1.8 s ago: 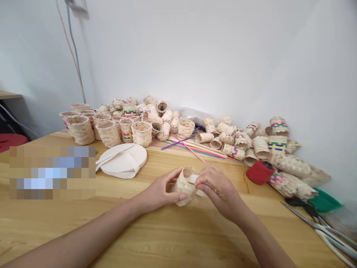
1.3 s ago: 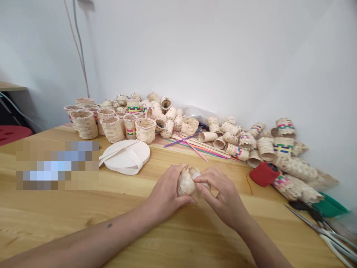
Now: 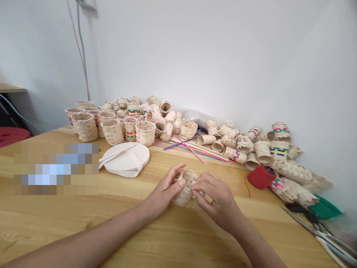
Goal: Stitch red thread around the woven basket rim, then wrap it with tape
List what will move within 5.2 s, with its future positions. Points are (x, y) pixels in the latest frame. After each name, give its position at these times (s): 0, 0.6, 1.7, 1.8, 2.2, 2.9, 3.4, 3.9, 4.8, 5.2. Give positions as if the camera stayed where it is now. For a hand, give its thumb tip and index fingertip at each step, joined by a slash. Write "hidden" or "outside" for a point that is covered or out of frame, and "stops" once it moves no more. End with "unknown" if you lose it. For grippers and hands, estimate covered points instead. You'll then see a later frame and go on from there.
small woven basket: (184, 189) (186, 186) (188, 191) (188, 189) (188, 192) (189, 195) (189, 195) (185, 196) (186, 192) (189, 196)
white tape strip: (192, 185) (194, 177) (198, 177) (217, 176) (209, 177) (195, 182) (196, 181) (191, 184) (195, 181) (193, 186)
left hand: (185, 180)/(187, 166) (191, 195)/(191, 169) (194, 199)/(194, 176) (193, 193)/(190, 172) (193, 187)/(192, 174) (189, 183)/(193, 169) (187, 182)/(191, 170) (193, 187)/(190, 171) (183, 176)/(187, 164) (182, 182)/(193, 173)
right hand: (196, 189)/(192, 194) (198, 187)/(193, 185) (206, 183)/(200, 182) (227, 168)/(219, 165) (215, 177)/(212, 163) (202, 185)/(198, 181) (204, 181)/(200, 177) (200, 187)/(195, 184) (212, 184)/(207, 184) (214, 179)/(213, 184)

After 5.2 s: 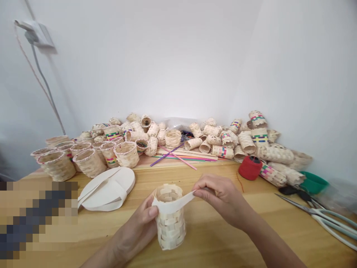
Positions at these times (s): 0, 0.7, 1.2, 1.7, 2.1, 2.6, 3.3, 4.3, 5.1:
small woven basket: (170, 219) (180, 221) (181, 226) (182, 228) (173, 210) (166, 198) (166, 198) (164, 198) (173, 211)
white tape strip: (174, 205) (194, 209) (195, 208) (184, 193) (175, 202) (171, 201) (163, 200) (163, 201) (169, 215)
left hand: (158, 206)/(175, 189) (172, 243)/(180, 204) (182, 244)/(184, 207) (183, 241)/(188, 214) (176, 218)/(177, 196) (165, 207)/(170, 186) (167, 208)/(164, 185) (168, 209)/(164, 186) (168, 222)/(170, 196)
right hand: (195, 190)/(195, 196) (195, 190)/(187, 193) (189, 195)/(182, 190) (187, 192)/(177, 175) (181, 207)/(168, 187) (180, 229)/(166, 234) (162, 231)/(156, 235) (177, 217)/(168, 207) (179, 224)/(176, 195)

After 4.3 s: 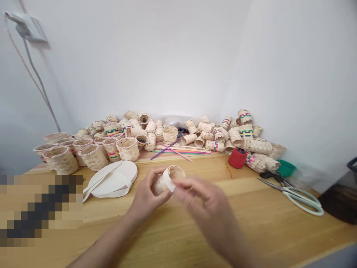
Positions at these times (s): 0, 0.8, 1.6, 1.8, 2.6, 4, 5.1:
small woven basket: (168, 181) (176, 188) (172, 182) (167, 179) stops
white tape strip: (168, 181) (173, 191) (167, 185) (165, 179) (161, 179) (169, 177) (169, 176)
left hand: (171, 188)/(167, 171) (174, 194)/(172, 178) (173, 190)/(170, 170) (169, 185)/(166, 167) (164, 186)/(167, 168) (171, 185)/(167, 167) (173, 183)/(168, 167)
right hand: (181, 187)/(173, 182) (182, 196)/(178, 178) (187, 187)/(186, 171) (186, 188)/(183, 187) (161, 194)/(160, 201) (176, 184)/(178, 192) (179, 181)/(179, 177)

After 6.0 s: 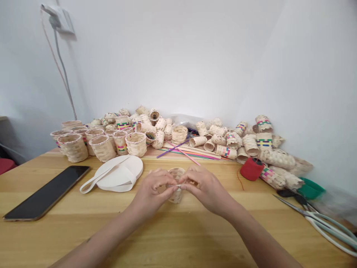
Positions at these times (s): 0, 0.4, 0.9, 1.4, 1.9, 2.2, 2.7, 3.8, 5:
small woven basket: (176, 185) (177, 185) (178, 184) (173, 186) (178, 187) (180, 184) (180, 189) (177, 195) (164, 206)
white tape strip: (178, 186) (181, 188) (177, 189) (174, 188) (178, 189) (182, 190) (180, 188) (180, 182) (158, 173)
left hand: (178, 187)/(179, 192) (177, 187)/(178, 192) (176, 186)/(175, 168) (182, 193)/(177, 169) (182, 195)/(177, 167) (176, 185)/(181, 180) (178, 192)/(181, 176) (175, 183)/(178, 185) (140, 155)/(145, 157)
right hand: (185, 183)/(183, 183) (188, 187)/(182, 182) (187, 184)/(186, 190) (187, 184)/(186, 190) (190, 183)/(188, 188) (190, 185)/(185, 191) (191, 183)/(189, 189) (185, 186)/(182, 186) (181, 204)/(178, 212)

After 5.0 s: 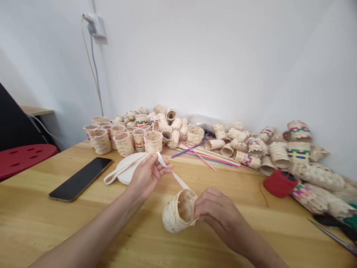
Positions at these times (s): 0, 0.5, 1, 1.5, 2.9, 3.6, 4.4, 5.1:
small woven basket: (180, 211) (186, 200) (197, 192) (193, 199) (194, 201) (194, 197) (193, 203) (195, 202)
white tape strip: (175, 176) (174, 168) (181, 169) (186, 182) (184, 183) (177, 184) (192, 203) (194, 201)
left hand: (157, 155)/(162, 157) (159, 150)/(161, 153) (172, 160)/(172, 163) (184, 177)/(186, 182) (181, 178)/(182, 184) (168, 186)/(168, 187) (190, 209)/(196, 212) (191, 211)/(201, 209)
right hand: (198, 213)/(194, 220) (204, 203)/(200, 208) (206, 190)/(204, 196) (202, 198)/(199, 171) (201, 197)/(195, 190) (204, 191)/(204, 198) (197, 198)/(197, 205) (198, 198)/(196, 207)

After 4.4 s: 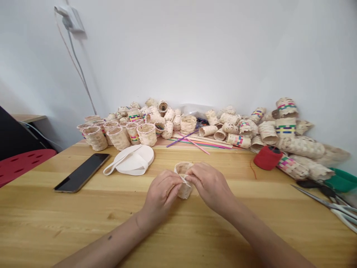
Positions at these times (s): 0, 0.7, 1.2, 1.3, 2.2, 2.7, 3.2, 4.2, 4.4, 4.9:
small woven basket: (184, 179) (186, 178) (186, 177) (186, 177) (186, 178) (185, 179) (186, 178) (180, 167) (180, 168) (183, 176)
left hand: (181, 183)/(186, 185) (182, 184)/(190, 182) (181, 185)/(192, 181) (182, 185)/(192, 181) (184, 172)/(186, 175) (183, 174)/(181, 181) (188, 177)/(186, 180) (183, 173)/(185, 177) (182, 173)/(185, 177) (183, 177)/(184, 184)
right hand: (187, 175)/(189, 181) (189, 175)/(187, 183) (189, 182)/(187, 184) (189, 182)/(186, 183) (193, 175)/(188, 181) (192, 176)/(188, 182) (193, 174)/(189, 181) (187, 169)/(189, 174) (188, 171)/(187, 175) (195, 173)/(186, 167)

